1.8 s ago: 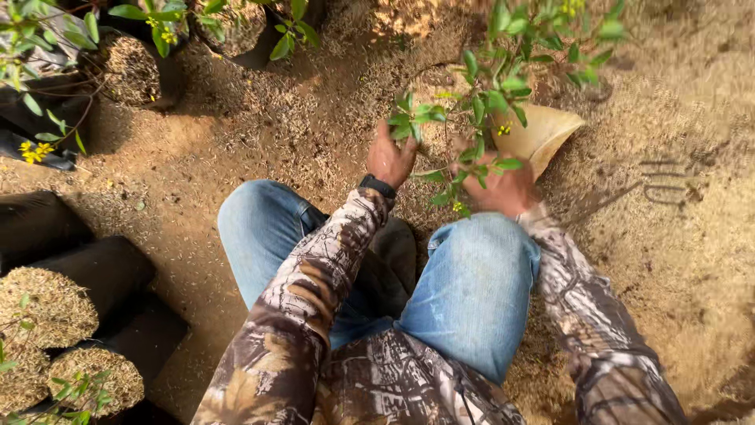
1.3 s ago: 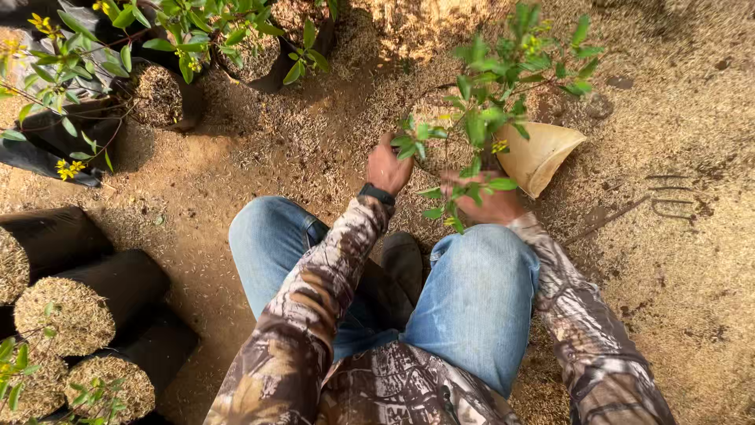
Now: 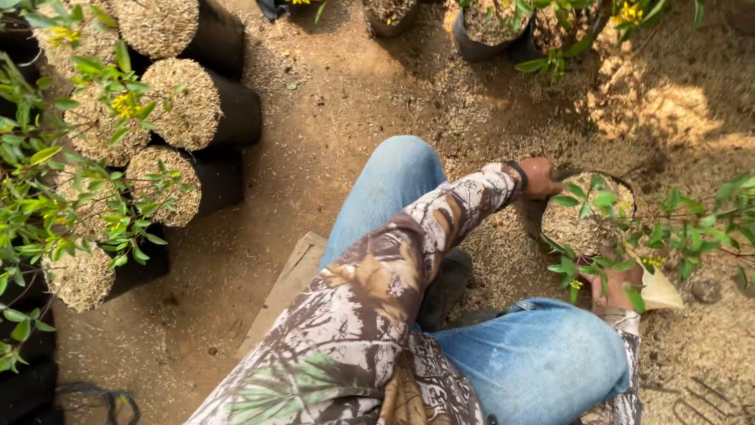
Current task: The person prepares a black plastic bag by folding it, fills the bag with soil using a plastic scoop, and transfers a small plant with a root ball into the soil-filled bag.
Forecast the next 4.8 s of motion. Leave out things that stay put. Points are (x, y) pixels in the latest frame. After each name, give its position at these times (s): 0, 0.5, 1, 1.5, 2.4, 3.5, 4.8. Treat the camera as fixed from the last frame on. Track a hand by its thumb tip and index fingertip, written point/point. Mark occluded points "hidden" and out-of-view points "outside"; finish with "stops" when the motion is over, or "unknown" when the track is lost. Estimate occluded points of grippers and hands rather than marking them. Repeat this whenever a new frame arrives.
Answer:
flowering plant in large black bag: (587, 216) (578, 144) (312, 22) (244, 10) hidden hidden hidden
left hand: (563, 188)/(544, 189) (537, 114)/(522, 134) (273, 63)/(275, 76) (240, 43)/(248, 50) (367, 87)/(366, 96) (600, 291)/(600, 274) (558, 282)/(561, 262)
right hand: (604, 240)/(617, 224) (685, 193)/(668, 187) (565, 139)/(555, 159) (543, 162)/(530, 181) (587, 393)/(594, 387) outside outside

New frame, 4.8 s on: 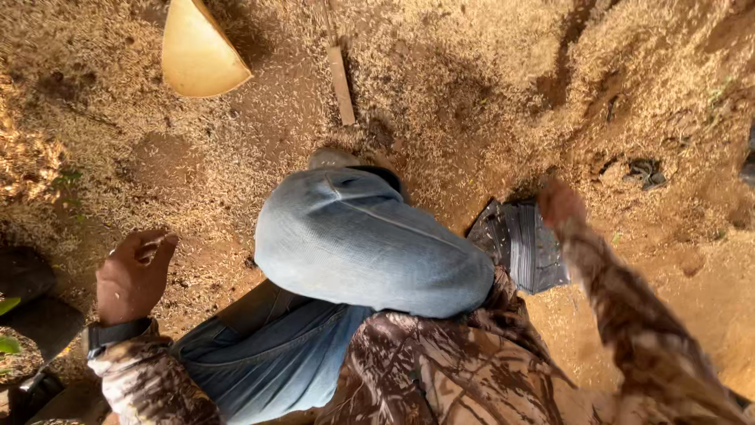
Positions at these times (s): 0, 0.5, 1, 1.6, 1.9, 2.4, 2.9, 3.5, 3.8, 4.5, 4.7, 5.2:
black plastic nursery bag: hidden hidden (516, 236) (461, 110) (420, 57) (415, 96) (412, 86) (289, 163) (295, 174) (240, 110) (215, 163) (198, 189)
black plastic nursery bag: hidden hidden hidden hidden hidden hidden hidden hidden hidden (166, 321) (181, 341) (117, 414)
black plastic nursery bag: hidden hidden hidden (439, 137) (492, 77) (412, 134) stops
small blue lighter: hidden hidden hidden hidden (482, 148) (483, 191) (484, 226) hidden hidden hidden hidden hidden
left hand: (171, 242)/(156, 235) (165, 248)/(155, 245) (166, 248)/(155, 242) (164, 253)/(152, 245) (172, 259)/(160, 250) (181, 260)/(169, 251) (191, 262)/(181, 251) (275, 153)/(295, 160) (275, 178)/(277, 178) (155, 348)/(137, 346) (160, 336)/(140, 339) (185, 257)/(180, 241)
right hand: (546, 199)/(553, 184) (511, 217)/(515, 188) (509, 225)/(490, 214) (497, 122)/(497, 107) (468, 108)/(471, 117) (458, 179)/(468, 166) (409, 146)/(413, 138) (306, 166)/(304, 169) (303, 159)/(312, 159) (295, 89)/(292, 79) (230, 99)/(210, 90) (143, 128)/(126, 105)

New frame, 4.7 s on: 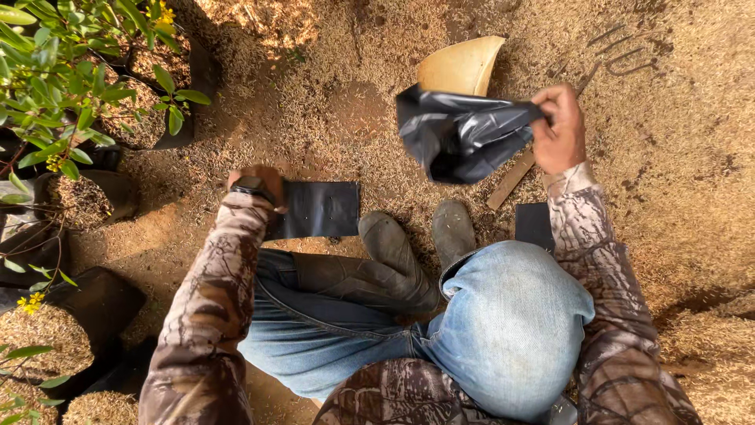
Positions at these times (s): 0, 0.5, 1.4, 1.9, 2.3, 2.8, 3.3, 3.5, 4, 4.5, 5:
hand rake with wooden handle: (584, 83) (584, 83) (584, 83) (584, 83) (584, 83) (584, 83) (584, 83) (584, 83) (556, 131) (615, 142) outside
black plastic nursery bag: (462, 135) (456, 143) (431, 143) (453, 151) (482, 149) (461, 146) (480, 169) (456, 162) (418, 158) (426, 149) (420, 157)
black plastic nursery bag: (309, 210) (296, 227) stops
left hand: (289, 191)/(274, 178) (386, 168)/(394, 156) (352, 159)/(345, 146) (368, 133)/(366, 140) (408, 156)/(402, 122) (381, 164)/(389, 141) (406, 149)/(408, 115) (390, 157)/(366, 134) (389, 160)/(389, 152) (392, 171)/(393, 147) (395, 170)/(389, 140)
right hand: (532, 114)/(536, 100) (491, 84)/(508, 66) (468, 115)/(464, 113) (483, 155)/(461, 152) (470, 148)/(453, 145) (486, 126)/(469, 124) (434, 156)/(428, 154) (417, 154)/(419, 150) (541, 152)/(547, 152) (586, 183)/(578, 179) outside

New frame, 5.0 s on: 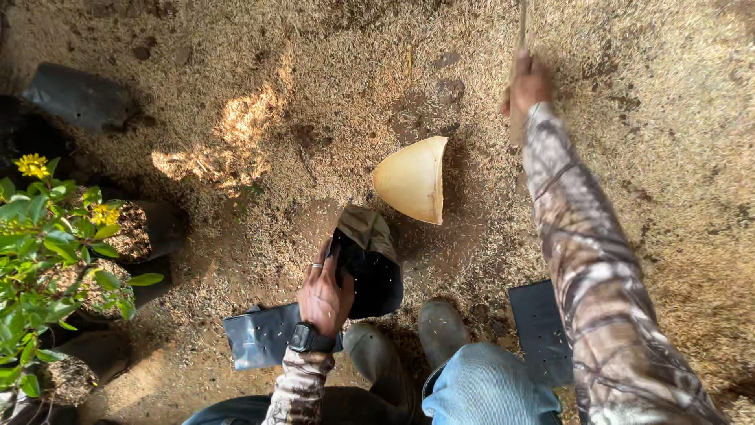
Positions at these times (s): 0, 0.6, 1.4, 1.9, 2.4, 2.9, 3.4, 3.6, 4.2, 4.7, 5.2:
cream plastic scoop: (413, 178) (413, 178) (413, 178) (546, 237) (493, 92) (478, 184) (390, 272) (409, 265) (448, 142) (382, 273) (442, 192)
hand rake with wooden handle: (523, 24) (571, 69) (597, 161) stops
black plastic nursery bag: (366, 264) (363, 258) (382, 245) (376, 247) (382, 249) (370, 236) (357, 242) (369, 250) (366, 242) (352, 237) (362, 237)
left hand: (345, 275)/(336, 246) (343, 269)/(334, 239) (349, 267)/(345, 233) (347, 259)/(346, 221) (351, 261)/(351, 209) (356, 248)/(355, 190) (357, 262)/(357, 209) (337, 264)/(353, 219) (329, 271)/(349, 232) (334, 261)/(336, 225) (338, 249)/(331, 234)
right hand: (520, 53)/(508, 81) (559, 112)/(547, 133) (448, 172)/(469, 154) (554, 268)/(561, 247) (499, 110)/(503, 109) (504, 205)/(503, 211) (412, 265)/(425, 249) (434, 265)/(449, 254) (466, 156)/(466, 157) (437, 251)/(439, 235) (402, 207)/(439, 174)

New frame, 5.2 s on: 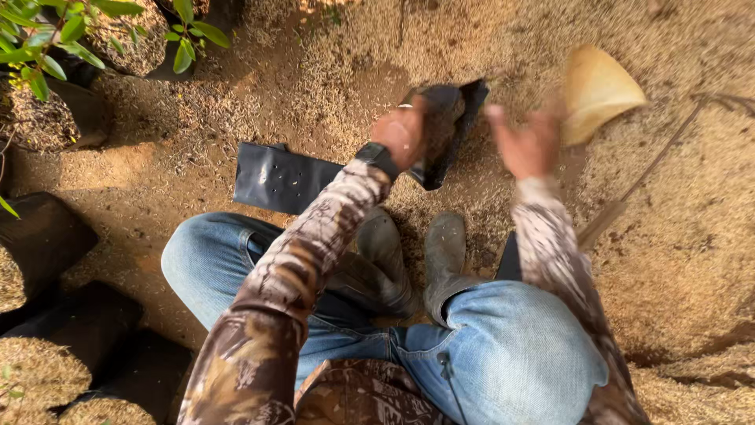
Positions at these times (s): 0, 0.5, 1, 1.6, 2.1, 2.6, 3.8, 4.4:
cream plastic scoop: (596, 94) (581, 127) stops
black plastic nursery bag: (441, 130) (435, 134) (428, 128) (416, 117) (447, 117) stops
small leafy plant with root ball: (130, 38) (130, 38) (130, 38) (130, 38) (130, 38) (278, 56) (406, 24) (387, 44)
small dusty black plant bag: (175, 61) (175, 61) (175, 61) (175, 61) (175, 61) (322, 80) (419, 21) (399, 15)
left hand: (417, 128)/(415, 110) (393, 94)/(393, 87) (408, 166)/(410, 160) (396, 156)/(398, 148) (251, 41)/(262, 66) (296, 121)/(301, 130) (364, 33)/(404, 21) (325, 37)/(380, 35)
right hand: (499, 114)/(552, 97) (486, 139)/(498, 158) (416, 138)/(426, 131) (430, 119)/(429, 115) (506, 131)/(501, 120) (499, 152)/(492, 137) (459, 38)/outside outside

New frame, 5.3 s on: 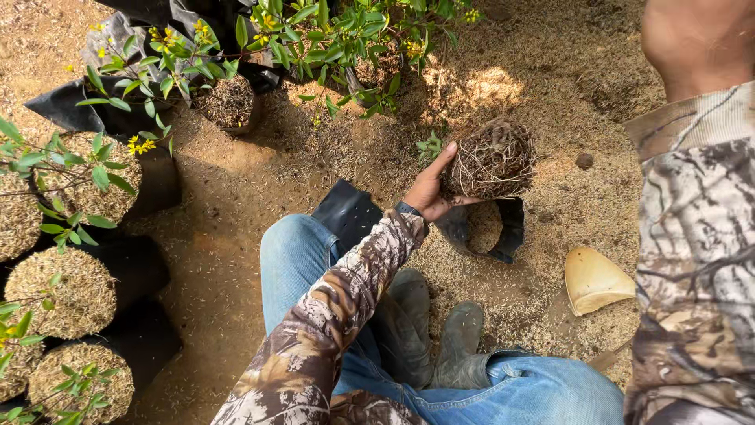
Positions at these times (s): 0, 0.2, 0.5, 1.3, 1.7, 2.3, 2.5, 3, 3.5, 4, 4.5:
cream plastic scoop: (596, 281) (596, 281) (596, 281) (596, 281) (596, 281) (596, 281) (596, 281) (596, 281) (679, 263) (714, 269) (737, 179)
black plastic nursery bag: (484, 224) (484, 224) (484, 224) (484, 224) (484, 224) (484, 224) (483, 213) (486, 219) (471, 227) (501, 217) (491, 218)
small leafy plant with root ball: (487, 162) (501, 166) (566, 161) (507, 218) (495, 218) (495, 212) (499, 212) (507, 221) stops
left hand: (453, 144)/(471, 145) (465, 151)/(460, 147) (548, 194)/(534, 123) (476, 187)/(480, 191) (468, 201)/(465, 206) (444, 221)/(452, 211) (445, 234)/(460, 220) (448, 249)/(454, 241) (437, 266)/(452, 257) (475, 216)/(481, 185) (489, 186)/(488, 179)
right hand: (651, 68)/(655, 57) (648, 91)/(649, 79) (630, 177)/(589, 156) (522, 210)/(494, 207) (480, 233)/(486, 209) (464, 233)/(484, 204) (464, 230)/(483, 205) (506, 248)/(516, 237) (606, 285)/(617, 284) (632, 311)/(631, 312) (630, 220)/(634, 216)

